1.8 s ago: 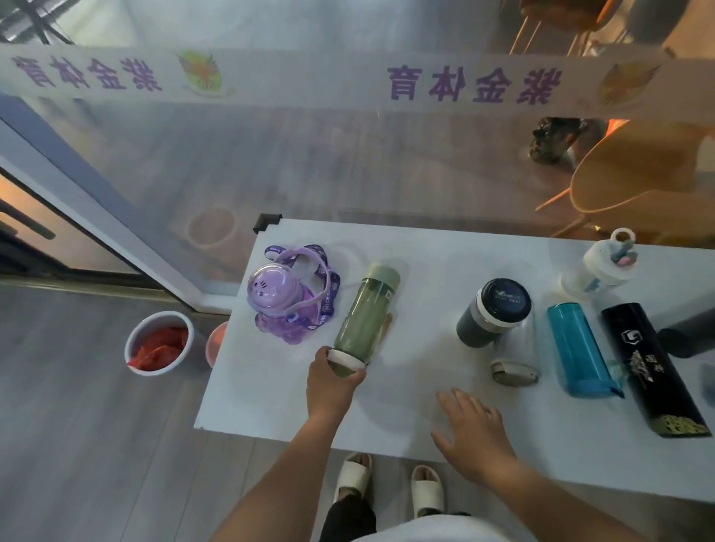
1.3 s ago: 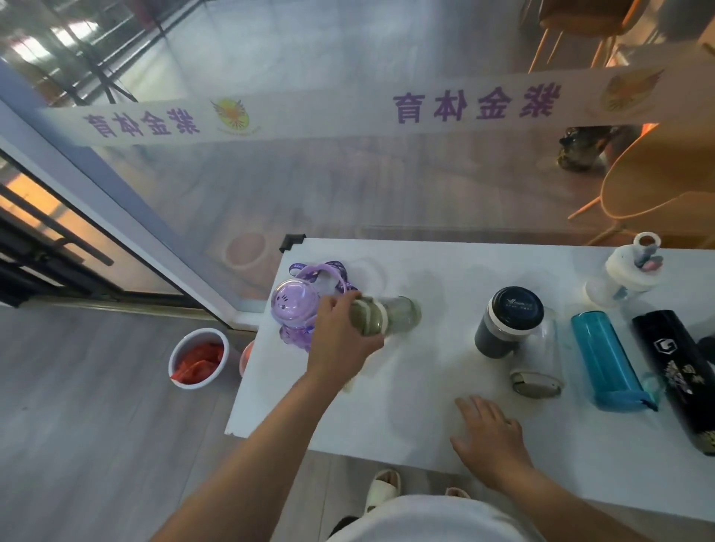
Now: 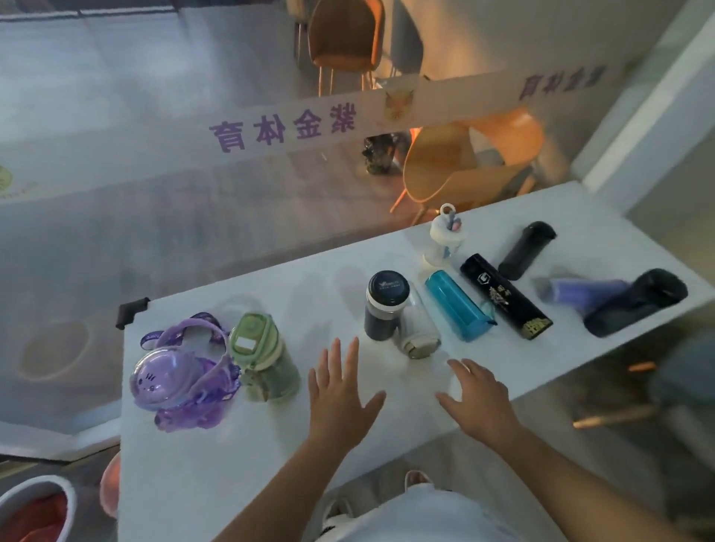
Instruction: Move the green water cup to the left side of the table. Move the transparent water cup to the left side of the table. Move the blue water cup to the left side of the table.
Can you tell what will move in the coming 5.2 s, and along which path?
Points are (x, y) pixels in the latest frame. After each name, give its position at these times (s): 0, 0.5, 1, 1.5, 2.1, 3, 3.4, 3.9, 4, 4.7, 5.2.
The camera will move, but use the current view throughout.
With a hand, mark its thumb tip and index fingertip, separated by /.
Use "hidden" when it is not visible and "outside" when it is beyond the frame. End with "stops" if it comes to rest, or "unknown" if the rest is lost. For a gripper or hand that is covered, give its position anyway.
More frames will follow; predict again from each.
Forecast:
transparent cup with gray lid: (417, 326) (415, 319) (441, 347) (348, 372) (340, 368) (338, 373) stops
teal blue water bottle: (458, 305) (458, 305) (458, 305) (458, 305) (458, 305) (458, 302) (452, 301) (452, 337) stops
left hand: (383, 388)/(354, 340) (375, 438)/(348, 395) (374, 441)/(340, 410) (354, 460)/(322, 423) (360, 455)/(352, 419) (436, 456)/(407, 415) (439, 439)/(409, 404) (438, 444)/(410, 402) (436, 447)/(410, 403) (449, 432)/(428, 395) (541, 396)/(512, 359)
right hand: (436, 387)/(451, 357) (407, 342)/(428, 311) (454, 374)/(448, 331) (358, 382)/(333, 361) (332, 380)/(335, 343) (469, 332)/(486, 303) (478, 330)/(477, 297) (471, 338)/(450, 312) (467, 345)/(443, 320) (479, 321)/(477, 289) (573, 362)/(573, 333)

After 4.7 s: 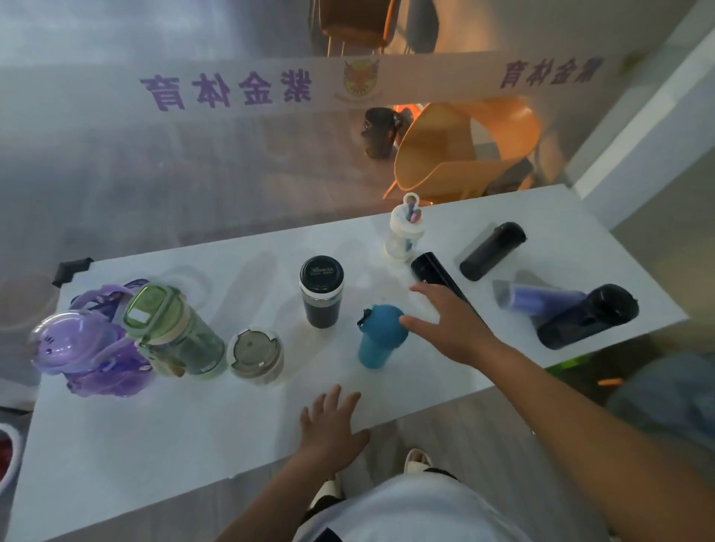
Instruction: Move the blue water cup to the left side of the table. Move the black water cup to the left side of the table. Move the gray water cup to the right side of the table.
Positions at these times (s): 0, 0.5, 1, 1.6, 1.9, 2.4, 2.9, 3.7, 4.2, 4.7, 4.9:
black thermos with gold pattern: (438, 278) (438, 278) (463, 297) (453, 301) (446, 288) (454, 288) (446, 293) stops
slim dark gray bottle: (493, 250) (493, 250) (493, 250) (493, 250) (493, 250) (493, 250) (493, 250) (493, 250) (493, 250) (492, 250) (479, 257)
left hand: (368, 427)/(357, 387) (466, 401)/(447, 360) (479, 291)/(442, 288) (467, 280)/(437, 281) (464, 269)/(429, 260) (476, 300)/(447, 273) (474, 311)/(429, 289) (523, 389)/(490, 357) (542, 338)/(515, 304) (528, 331)/(500, 304) (526, 337)/(496, 310)
right hand: (402, 318)/(411, 284) (507, 370)/(516, 341) (521, 360)/(513, 329) (520, 354)/(509, 326) (504, 349)/(494, 322) (505, 365)/(487, 336) (509, 367)/(489, 335) (593, 406)/(587, 380) (665, 281)/(669, 257) (547, 252)/(526, 224) (528, 243)/(500, 221)

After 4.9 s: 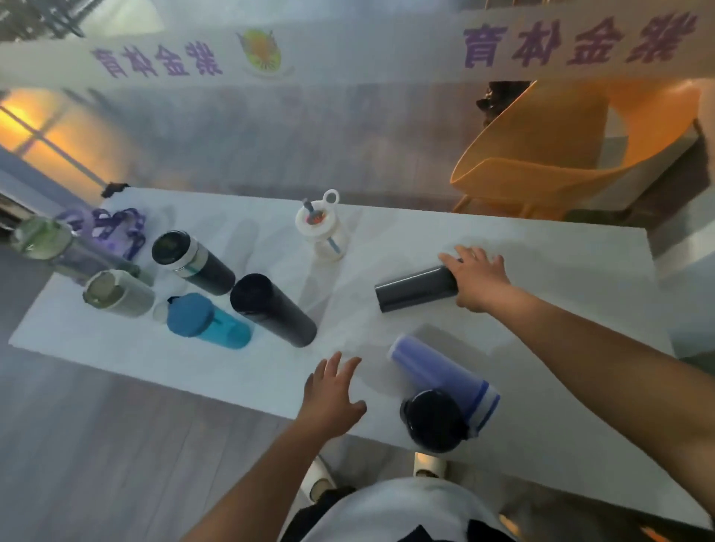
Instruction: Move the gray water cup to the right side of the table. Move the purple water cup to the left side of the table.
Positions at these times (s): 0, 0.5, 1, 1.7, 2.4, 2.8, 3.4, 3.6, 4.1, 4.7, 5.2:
slim dark gray bottle: (419, 288) (427, 293) (541, 310) (543, 333) (546, 334) (546, 334) (546, 334) (546, 334) (546, 334) hidden hidden
lavender tumbler with white lid: (445, 380) (445, 380) (445, 380) (442, 376) (463, 385) (433, 308) (410, 335) (417, 330) (417, 330) (417, 330) hidden
left hand: (365, 399)/(357, 353) (369, 394)/(358, 350) (386, 359)/(383, 318) (399, 373)/(423, 327) (434, 386)/(457, 362) (416, 343)/(416, 292) (389, 368)/(378, 316) (371, 380)/(358, 332) (232, 479)/(221, 432) (17, 497)/(10, 462) outside
right hand: (464, 294)/(442, 254) (471, 306)/(459, 274) (539, 315)/(547, 266) (536, 330)/(581, 292) (510, 450)/(546, 430) (475, 425)/(503, 402) (457, 488)/(485, 462) (415, 499)/(442, 473) (274, 495)/(286, 447) (82, 494)/(106, 446) outside

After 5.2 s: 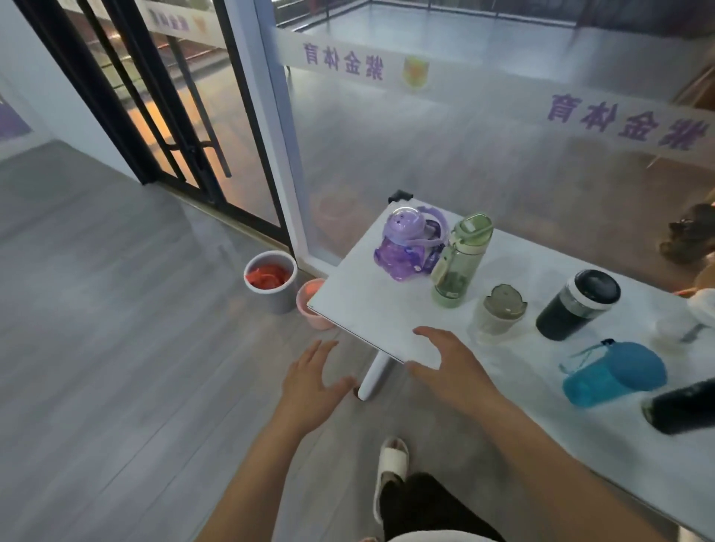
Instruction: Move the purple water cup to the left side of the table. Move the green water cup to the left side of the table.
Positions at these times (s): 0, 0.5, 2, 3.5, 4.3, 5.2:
green water bottle: (460, 260) (460, 260) (460, 260) (460, 260) (463, 251) (462, 186)
purple bear-shaped bottle with strap: (408, 241) (408, 241) (412, 192) stops
left hand: (356, 373)/(336, 338) (333, 263)/(333, 241) (402, 164)/(403, 175) (392, 169)/(395, 166) (390, 278)/(400, 256) (365, 286)/(379, 264)
right hand: (407, 361)/(413, 328) (366, 239)/(396, 215) (422, 165)/(421, 170) (409, 154)/(411, 159) (447, 230)/(467, 206) (454, 166)/(463, 151)

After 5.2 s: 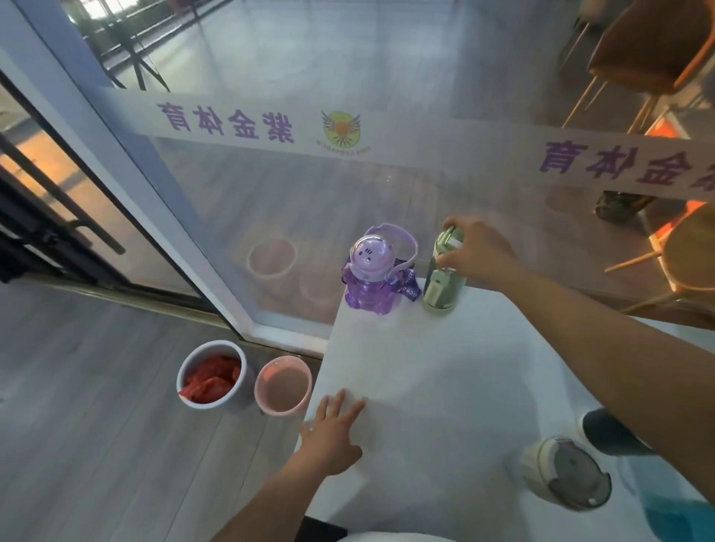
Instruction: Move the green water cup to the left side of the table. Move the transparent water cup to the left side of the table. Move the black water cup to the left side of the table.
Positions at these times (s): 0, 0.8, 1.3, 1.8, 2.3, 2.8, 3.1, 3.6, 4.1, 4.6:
transparent cup with gray lid: (564, 474) (564, 474) (564, 474) (564, 474) (561, 450) (508, 295) stops
black tumbler with white band: (612, 432) (612, 432) (612, 432) (612, 432) (612, 432) (612, 432) (612, 432) (612, 432) (642, 424) (622, 368)
left hand: (355, 447)/(362, 398) (355, 448)/(362, 398) (360, 445)/(365, 396) (408, 442)/(405, 393) (418, 453)/(411, 402) (417, 457)/(411, 403) (414, 455)/(411, 402) (415, 450)/(411, 402) (485, 477)/(487, 428) (486, 483)/(491, 434)
right hand: (437, 264)/(440, 233) (440, 266)/(434, 228) (445, 272)/(437, 221) (540, 456)/(543, 390) (566, 485)/(543, 412) (500, 309)/(509, 266) (494, 305)/(504, 265) (521, 310)/(543, 272) (645, 448)/(663, 384) (636, 365)/(635, 322)

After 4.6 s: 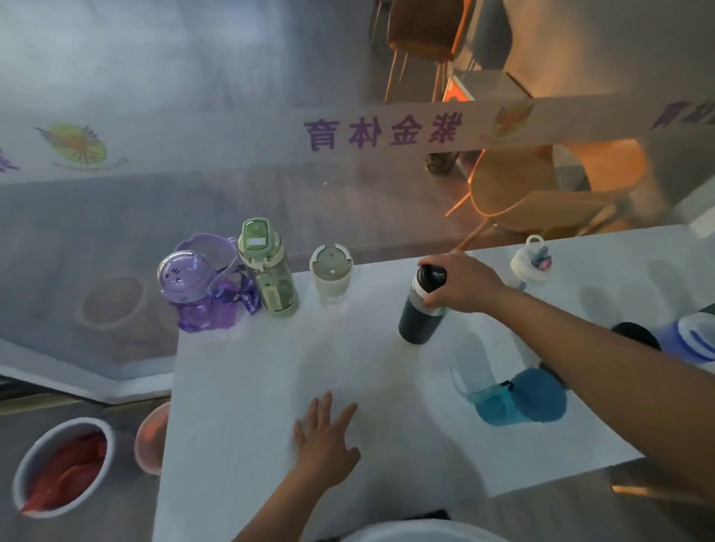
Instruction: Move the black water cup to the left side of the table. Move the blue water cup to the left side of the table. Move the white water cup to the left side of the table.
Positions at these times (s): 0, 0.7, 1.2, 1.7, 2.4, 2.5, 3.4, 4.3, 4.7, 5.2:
teal blue water bottle: (521, 399) (521, 399) (521, 399) (521, 399) (500, 395) (498, 387) (437, 262) (446, 261) stops
black tumbler with white band: (423, 304) (396, 261) stops
left hand: (355, 446)/(353, 400) (358, 446)/(355, 396) (356, 448)/(355, 396) (367, 428)/(352, 388) (403, 420)/(385, 375) (399, 422)/(381, 377) (381, 438)/(372, 390) (407, 428)/(389, 383) (462, 419)/(447, 377) (478, 418)/(461, 377)
right hand: (425, 299)/(421, 264) (387, 263)/(383, 229) (388, 265)/(382, 230) (429, 263)/(434, 233) (545, 415)/(513, 368) (539, 400)/(507, 355) (445, 259)/(444, 226) (478, 259)/(481, 234) (591, 334)/(594, 301) (577, 290)/(571, 243)

